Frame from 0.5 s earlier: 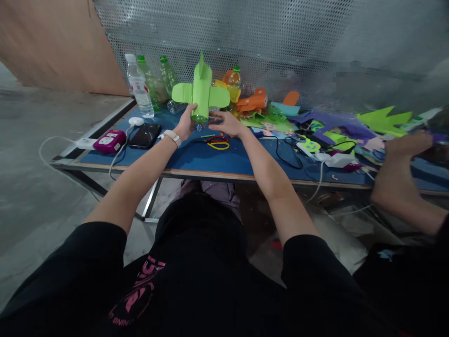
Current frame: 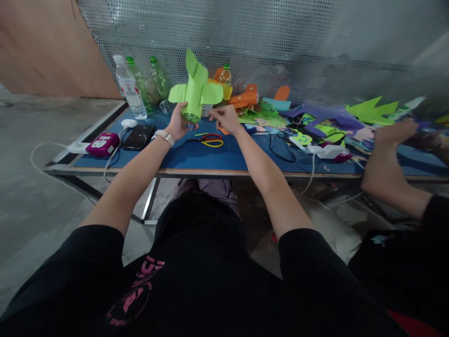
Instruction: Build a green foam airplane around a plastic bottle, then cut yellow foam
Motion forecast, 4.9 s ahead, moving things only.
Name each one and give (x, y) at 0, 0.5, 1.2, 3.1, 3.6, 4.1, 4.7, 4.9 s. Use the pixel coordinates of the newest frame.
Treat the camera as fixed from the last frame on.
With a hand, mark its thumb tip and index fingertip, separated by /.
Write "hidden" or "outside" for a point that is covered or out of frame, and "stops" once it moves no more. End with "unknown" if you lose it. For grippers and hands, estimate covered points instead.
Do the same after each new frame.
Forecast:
thin green foam strip: (202, 135) (202, 135) (199, 136) (206, 116) (205, 118) (203, 121) (211, 111) (212, 112)
left hand: (187, 85)/(204, 103) (175, 89)/(191, 105) (178, 91)/(191, 105) unknown
right hand: (198, 109)/(204, 114) (262, 86)/(251, 85) (197, 135)/(197, 136) (206, 103)/(205, 112) (201, 105)/(209, 114) (194, 111)/(202, 110) (199, 106)/(207, 111) (200, 107)/(206, 111)

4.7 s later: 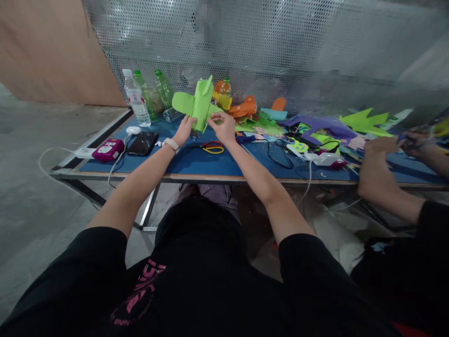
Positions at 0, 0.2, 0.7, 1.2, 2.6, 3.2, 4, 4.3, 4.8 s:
green foam and plastic bottle airplane: (201, 104) (202, 106) (202, 108) (196, 105) (200, 101) (199, 99) (196, 99) (201, 92) (223, 103)
left hand: (198, 114)/(195, 118) (199, 115)/(196, 117) (202, 117)/(199, 117) (195, 105)/(200, 116) (201, 107)/(203, 115) (203, 117)/(200, 112) (194, 112)/(199, 115) (190, 101)/(201, 114) (201, 103)/(202, 120)
right hand: (201, 115)/(209, 119) (202, 115)/(208, 120) (204, 117)/(205, 119) (204, 128)/(203, 113) (203, 131)/(203, 108) (204, 130)/(203, 113) (200, 131)/(200, 116) (202, 113)/(210, 107) (200, 122)/(206, 118)

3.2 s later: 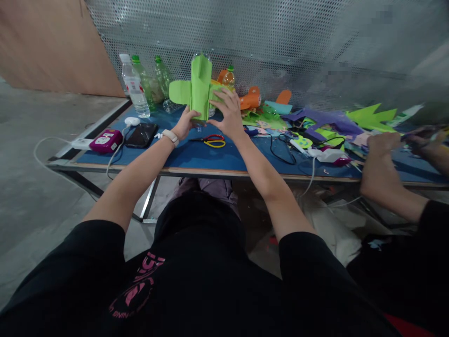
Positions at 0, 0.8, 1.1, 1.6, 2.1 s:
green foam and plastic bottle airplane: (201, 89) (197, 89) (203, 82) (226, 93) (223, 95)
left hand: (204, 109)/(201, 103) (196, 103)/(201, 107) (191, 90)/(203, 105) (203, 93)/(203, 112) (217, 111)/(205, 113)
right hand: (205, 123)/(205, 104) (201, 123)/(201, 108) (204, 104)/(212, 98) (201, 114)/(207, 110) (204, 116)/(205, 112)

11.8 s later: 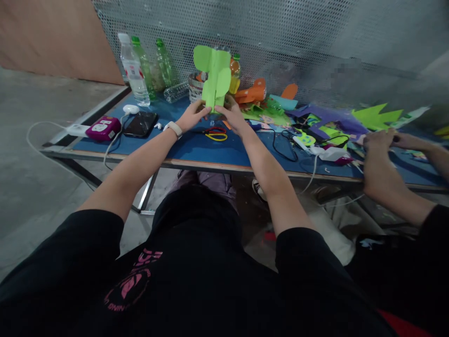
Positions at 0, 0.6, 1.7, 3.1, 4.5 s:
right hand: (207, 101)/(211, 95) (210, 97)/(211, 100) (202, 102)/(209, 91) (203, 107)/(209, 106) (203, 109)/(211, 108)

